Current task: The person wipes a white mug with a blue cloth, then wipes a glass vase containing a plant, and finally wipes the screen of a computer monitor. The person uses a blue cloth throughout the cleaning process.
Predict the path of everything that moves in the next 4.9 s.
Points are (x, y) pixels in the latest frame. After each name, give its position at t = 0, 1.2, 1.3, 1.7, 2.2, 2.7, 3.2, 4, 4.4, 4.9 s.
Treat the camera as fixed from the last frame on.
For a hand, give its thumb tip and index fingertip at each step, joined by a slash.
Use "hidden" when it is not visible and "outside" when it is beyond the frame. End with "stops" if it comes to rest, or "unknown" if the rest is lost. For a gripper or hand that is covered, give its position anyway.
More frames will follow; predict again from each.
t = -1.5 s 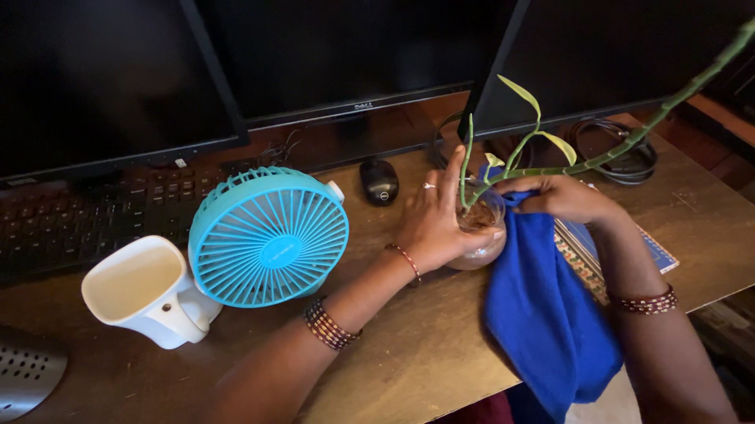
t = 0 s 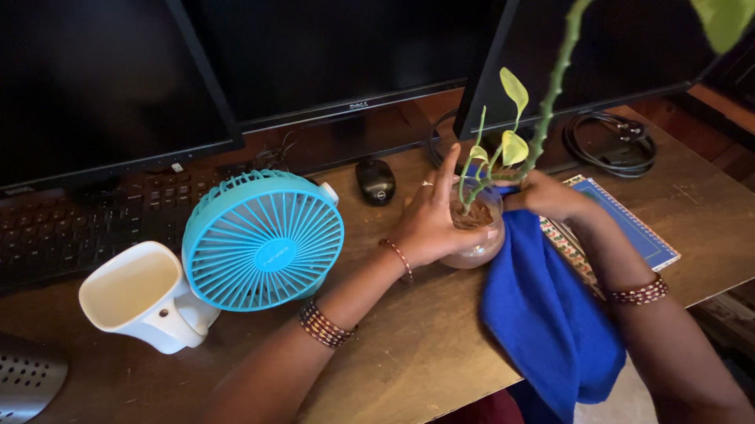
left hand: (492, 239)/(453, 144) (499, 244)/(463, 151) (499, 245)/(464, 152) (504, 245)/(465, 150) (502, 246)/(464, 151) (511, 243)/(459, 155) (500, 238)/(460, 154) (507, 239)/(463, 154) (499, 242)/(472, 163) (510, 246)/(470, 159)
right hand: (501, 211)/(480, 190) (499, 207)/(483, 189) (506, 200)/(491, 184) (504, 172)/(487, 171) (498, 182)/(484, 178) (507, 165)/(488, 173) (498, 173)/(487, 171) (493, 178)/(480, 181) (489, 182)/(476, 183) (493, 176)/(477, 179)

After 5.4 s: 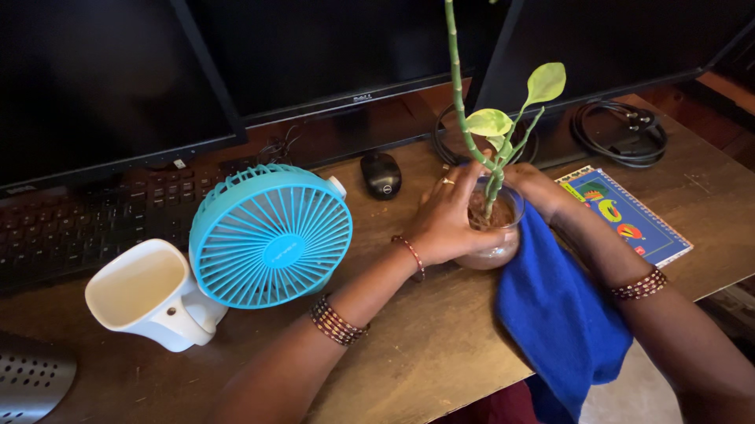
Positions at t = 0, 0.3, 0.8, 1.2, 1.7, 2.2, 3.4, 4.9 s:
blue cloth: (556, 306) (558, 306) (558, 306) (558, 307) (558, 308) (557, 312) (555, 316) (571, 324)
left hand: (509, 239)/(485, 155) (514, 242)/(481, 151) (520, 245)/(481, 149) (505, 244)/(485, 150) (516, 245)/(487, 155) (515, 243)/(490, 148) (514, 247)/(491, 151) (502, 257)/(472, 150)
right hand: (496, 176)/(485, 183) (504, 170)/(499, 173) (494, 175)/(488, 185) (495, 176)/(495, 183) (494, 176)/(483, 182) (494, 176)/(485, 174) (492, 186)/(486, 177) (513, 252)/(506, 208)

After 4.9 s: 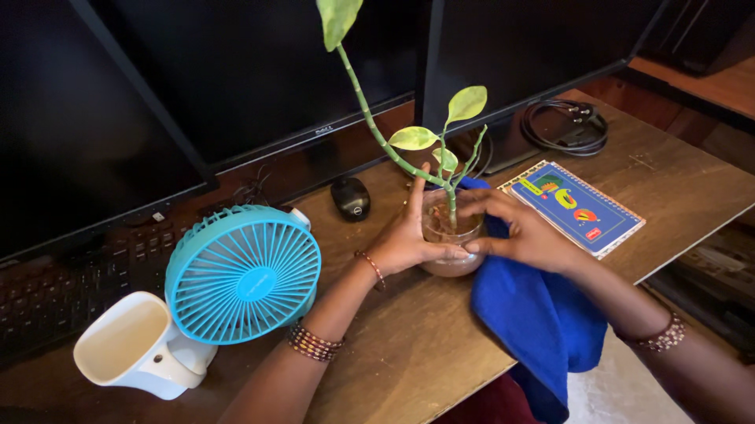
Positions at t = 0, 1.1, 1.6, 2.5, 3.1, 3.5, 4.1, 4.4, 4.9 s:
blue cloth: (533, 309) (535, 315) (543, 286) (527, 281) (525, 273) (531, 285) stops
left hand: (463, 257)/(421, 162) (464, 252)/(421, 168) (466, 251)/(421, 172) (468, 254)/(419, 172) (465, 251)/(407, 171) (453, 241)/(415, 171) (462, 243)/(423, 172) (458, 247)/(428, 175) (445, 241)/(424, 174)
right hand: (473, 250)/(460, 210) (486, 224)/(473, 193) (478, 175)/(466, 163) (468, 181)/(451, 180) (481, 174)/(471, 157) (470, 189)/(459, 179) (471, 171)/(457, 166) (469, 183)/(462, 186) (478, 165)/(460, 161)

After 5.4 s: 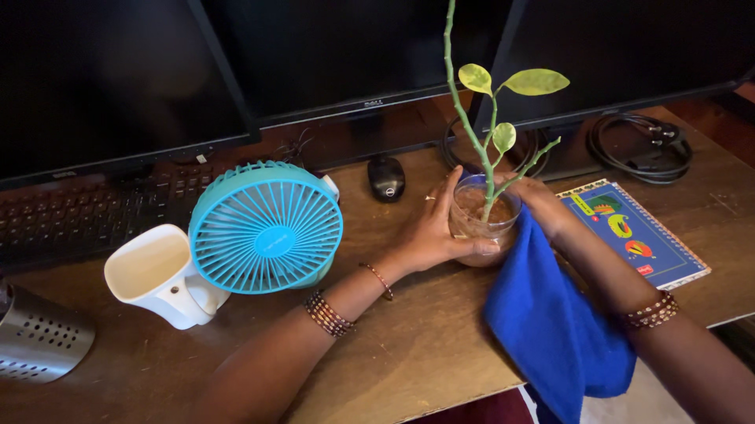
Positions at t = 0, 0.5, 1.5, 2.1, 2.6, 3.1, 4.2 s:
blue cloth: (550, 316) (550, 305) (545, 318) (548, 316) (549, 327) (526, 373) (556, 311)
left hand: (492, 251)/(455, 168) (497, 247)/(457, 172) (489, 249)/(460, 172) (474, 256)/(454, 176) (509, 264)/(440, 194) (513, 251)/(457, 192) (496, 249)/(456, 176)
right hand: (504, 180)/(488, 181) (526, 168)/(513, 165) (507, 188)/(495, 185) (511, 178)/(497, 182) (502, 188)/(490, 190) (530, 265)/(528, 229) (477, 182)/(463, 176)

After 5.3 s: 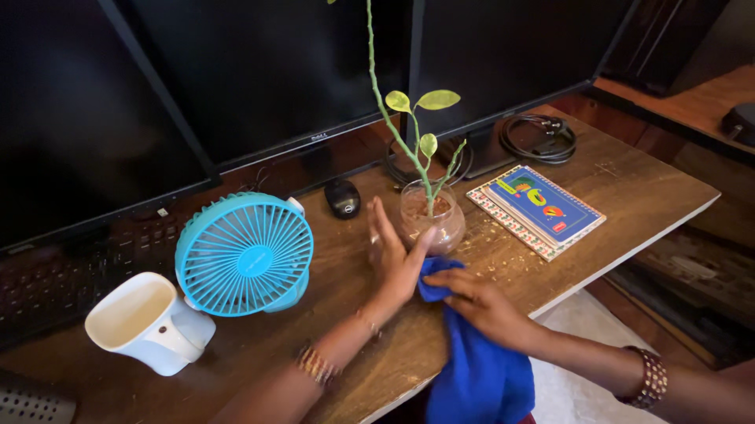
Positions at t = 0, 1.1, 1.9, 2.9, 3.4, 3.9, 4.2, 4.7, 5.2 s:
glass vase with green plant: (433, 220) (429, 219) (499, 222) (693, 171) (694, 169) (696, 167) (689, 167) stops
blue cloth: (478, 359) (463, 335) (458, 336) (457, 319) (445, 313) (448, 312) (452, 316) (472, 292) (547, 190)
left hand: (437, 237)/(377, 199) (409, 273)/(386, 225) (406, 271)/(384, 223) (406, 277)/(384, 230) (401, 279)/(378, 235) (412, 277)/(381, 235) (416, 273)/(383, 235) (444, 224)/(410, 183) (490, 108)/(435, 46)
right hand: (451, 301)/(433, 279) (431, 236)/(441, 203) (512, 230)/(526, 219) (701, 173)/(721, 160) (718, 178)/(730, 164) (723, 180)/(726, 160) (753, 174)/outside (585, 273)/(561, 233) (562, 202)/(545, 181)

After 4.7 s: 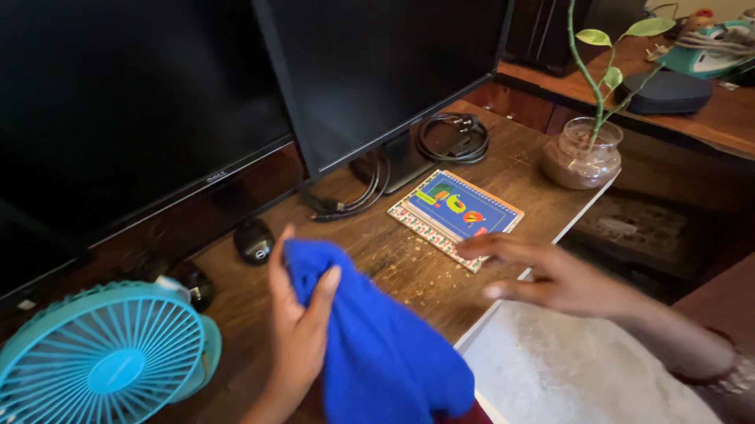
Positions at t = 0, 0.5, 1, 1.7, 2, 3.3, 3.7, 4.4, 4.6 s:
blue cloth: (377, 342) (429, 220) (391, 160) (375, 54) (440, 76) (334, 79) (432, 58) (434, 56) (368, 33)
left hand: (334, 273)/(293, 230) (348, 144)/(273, 80) (213, 31)/(191, 23) (245, 46)/(224, 24) (256, 48)/(225, 33) (257, 52)/(227, 37) (259, 52)/(226, 37) (257, 53)/(223, 38) (255, 56)/(225, 42)
right hand: (488, 295)/(461, 253) (450, 227)/(434, 202) (365, 118)/(368, 84) (369, 5)/outside (463, 3)/(505, 15) (322, 120)/(316, 72) (422, 44)/(465, 16) (428, 30)/(478, 25) (345, 47)/(370, 6)

